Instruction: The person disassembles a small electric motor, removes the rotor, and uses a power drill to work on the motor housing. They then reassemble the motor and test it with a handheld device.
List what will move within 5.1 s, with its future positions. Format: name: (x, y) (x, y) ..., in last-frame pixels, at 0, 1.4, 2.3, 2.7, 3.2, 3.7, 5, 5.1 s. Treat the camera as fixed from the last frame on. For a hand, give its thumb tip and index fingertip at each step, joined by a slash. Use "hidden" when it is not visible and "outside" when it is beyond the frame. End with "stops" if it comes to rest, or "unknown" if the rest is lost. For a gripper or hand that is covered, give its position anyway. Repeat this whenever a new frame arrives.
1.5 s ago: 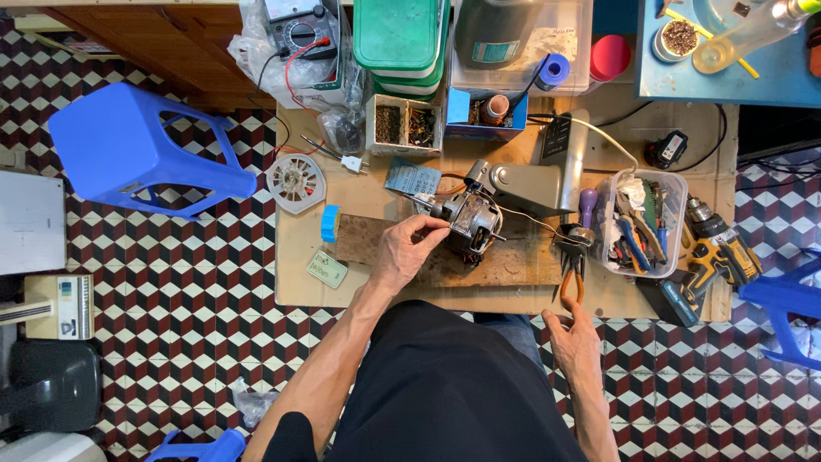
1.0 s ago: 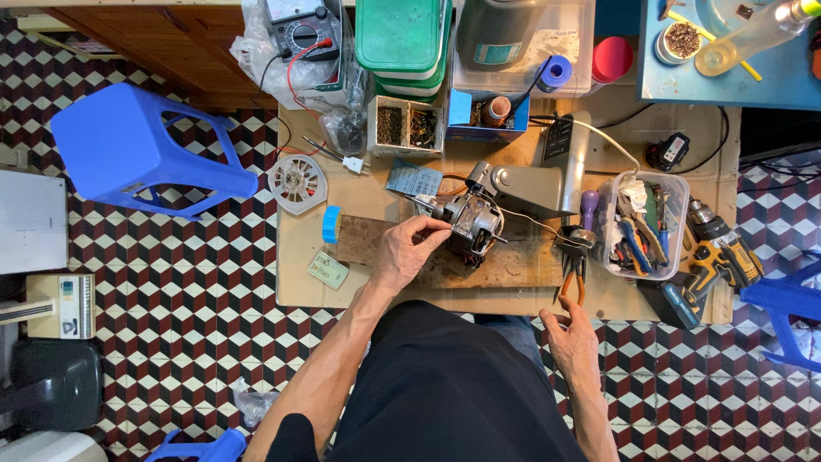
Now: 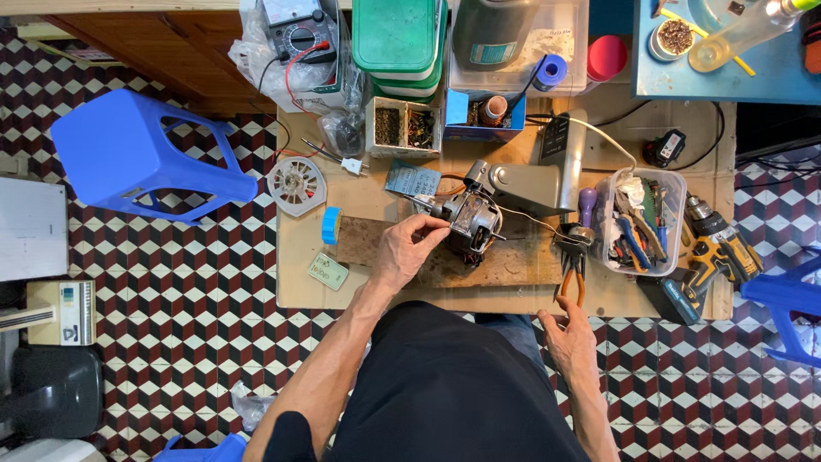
fan motor with attached grey control housing: (475, 219) (466, 216) (554, 248) (551, 256) (560, 258) (563, 261) (578, 243) (573, 244)
crumpled white tissue: (630, 193) (630, 193) (630, 193) (630, 193) (630, 193) (630, 193) (637, 176) (611, 181)
left hand: (446, 233)/(446, 226) (432, 234)/(429, 220) (527, 241)/(555, 215) (529, 224)/(532, 202) (556, 200)/(542, 200) (552, 187)/(567, 168) (592, 271)/(555, 214) (590, 269)/(550, 214)
right hand: (543, 312)/(562, 297) (460, 244)/(484, 190) (537, 284)/(570, 235) (544, 295)/(573, 245) (559, 296)/(585, 246) (559, 298)/(590, 247) (640, 180)/(643, 176) (621, 188)/(622, 180)

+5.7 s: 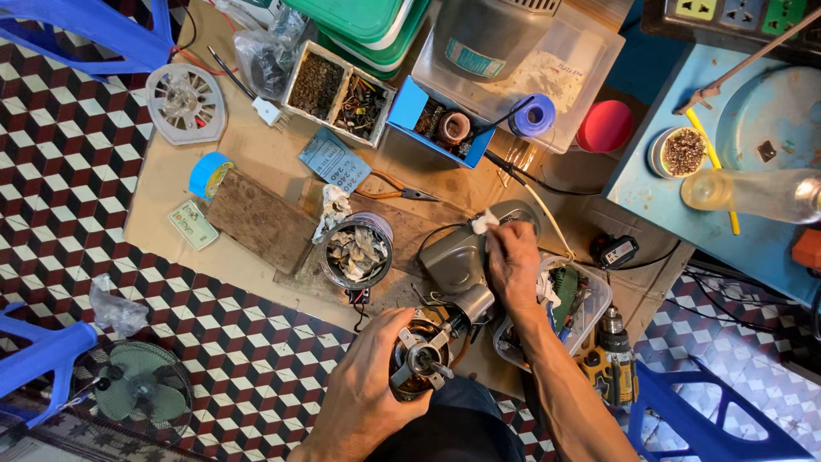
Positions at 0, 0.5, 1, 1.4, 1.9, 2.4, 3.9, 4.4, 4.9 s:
fan motor with attached grey control housing: (425, 352) (425, 352) (420, 344) (421, 340) (425, 335) (421, 331) (421, 319) (421, 323) (420, 340)
crumpled white tissue: (484, 222) (487, 218) (513, 202) (527, 202) (504, 237) (485, 215) hidden (467, 230) (501, 260)
left hand: (432, 381)/(407, 311) (433, 380)/(407, 308) (430, 374)/(406, 302) (429, 369)/(405, 295) (438, 370)/(409, 287) (431, 364)/(406, 285) (425, 366)/(414, 278) (417, 360)/(410, 274) (419, 375)/(411, 292)
right hand: (489, 235)/(490, 228) (498, 242)/(496, 221) (507, 214)/(511, 205) (511, 212)/(514, 211) (506, 239)/(511, 235) (485, 227)/(490, 223) (423, 250)/(420, 251) (466, 233)/(461, 228) (515, 293)/(510, 279)

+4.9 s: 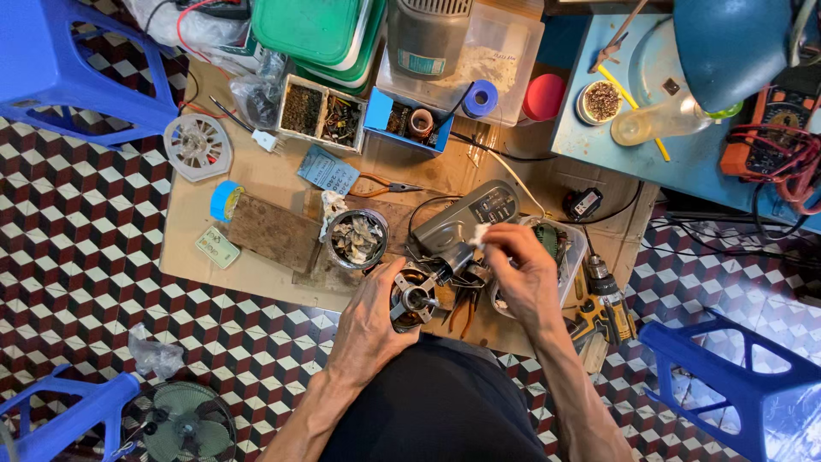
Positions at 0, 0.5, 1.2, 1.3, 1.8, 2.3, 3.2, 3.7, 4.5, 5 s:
fan motor with attached grey control housing: (416, 296) (415, 294) (413, 289) (412, 289) (413, 287) (404, 303) (390, 312) (386, 312) (375, 317) (376, 316)
crumpled white tissue: (480, 235) (469, 246) (517, 249) stops
small black flashlight: (582, 203) (582, 203) (582, 203) (582, 203) (592, 198) (489, 338) hidden hidden hidden hidden
left hand: (421, 327)/(401, 259) (417, 322)/(401, 258) (422, 320)/(401, 254) (421, 320)/(401, 249) (423, 317)/(402, 252) (414, 333)/(391, 272) (403, 340)/(378, 279) (402, 339)/(373, 279) (389, 347)/(362, 281) (395, 349)/(367, 278)
right hand: (486, 252)/(482, 243) (469, 267)/(473, 250) (605, 193)/(616, 195) (614, 176)/(617, 185) (585, 184)/(601, 181) (507, 332)/(498, 317) (393, 278)/(379, 276) (378, 279)/(367, 280) (378, 259)/(365, 268) (370, 256)/(356, 271)

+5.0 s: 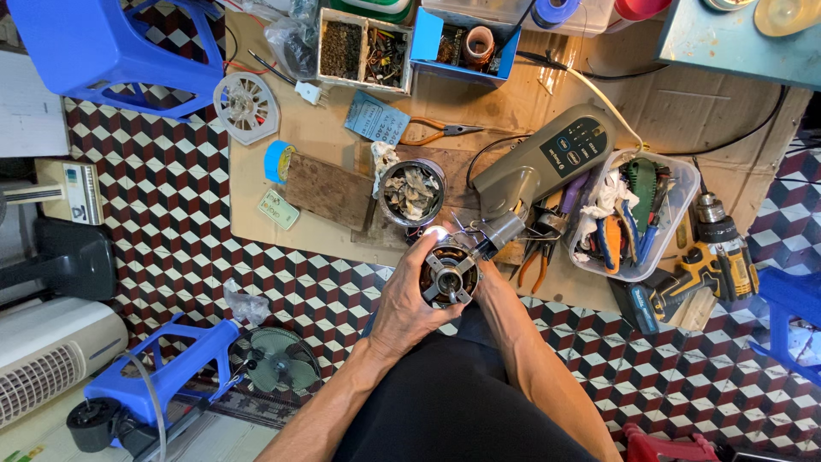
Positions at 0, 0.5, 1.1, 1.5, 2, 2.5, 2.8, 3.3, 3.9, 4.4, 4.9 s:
right hand: (439, 207)/(424, 225) (434, 209)/(425, 224) (428, 226)/(421, 232) (431, 223)/(420, 229) (434, 230)/(424, 234) (437, 236)/(423, 242) (438, 239)/(424, 242) (438, 239)/(426, 243) (446, 236)/(431, 238) (447, 235)/(434, 241) (448, 236)/(439, 243)

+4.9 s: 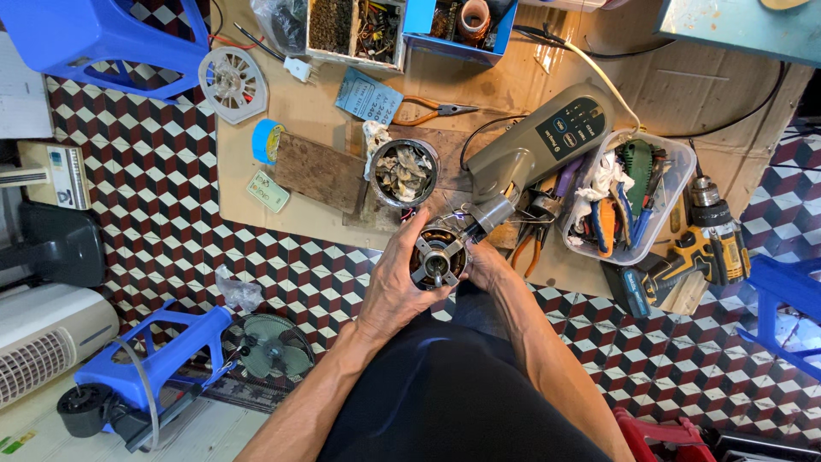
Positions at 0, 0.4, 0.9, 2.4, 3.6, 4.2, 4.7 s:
right hand: (441, 218)/(432, 225) (447, 217)/(438, 229) (444, 212)/(436, 228) (455, 212)/(438, 224) (456, 207)/(441, 220) (451, 200)/(440, 208) (444, 196)/(431, 211)

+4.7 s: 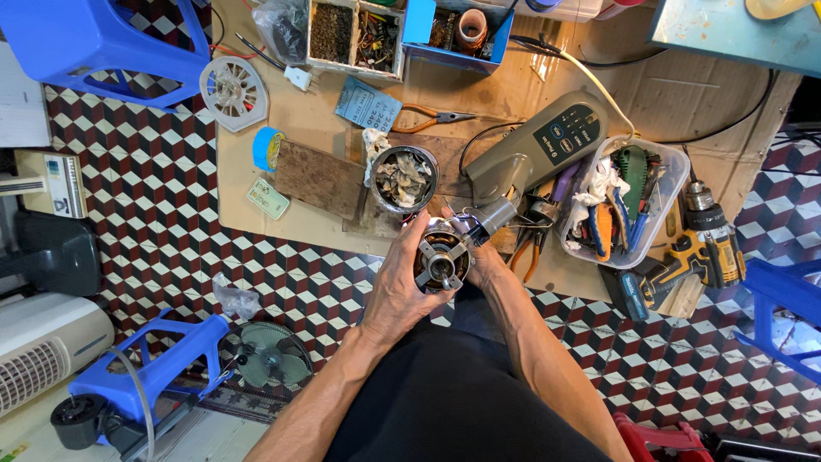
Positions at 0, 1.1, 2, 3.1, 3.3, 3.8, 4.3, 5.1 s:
right hand: (443, 202)/(431, 218) (455, 209)/(438, 213) (451, 205)/(436, 216) (432, 214)/(421, 225) (431, 215)/(421, 225) (436, 218)/(426, 224) (457, 214)/(436, 213) (466, 230)/(444, 242)

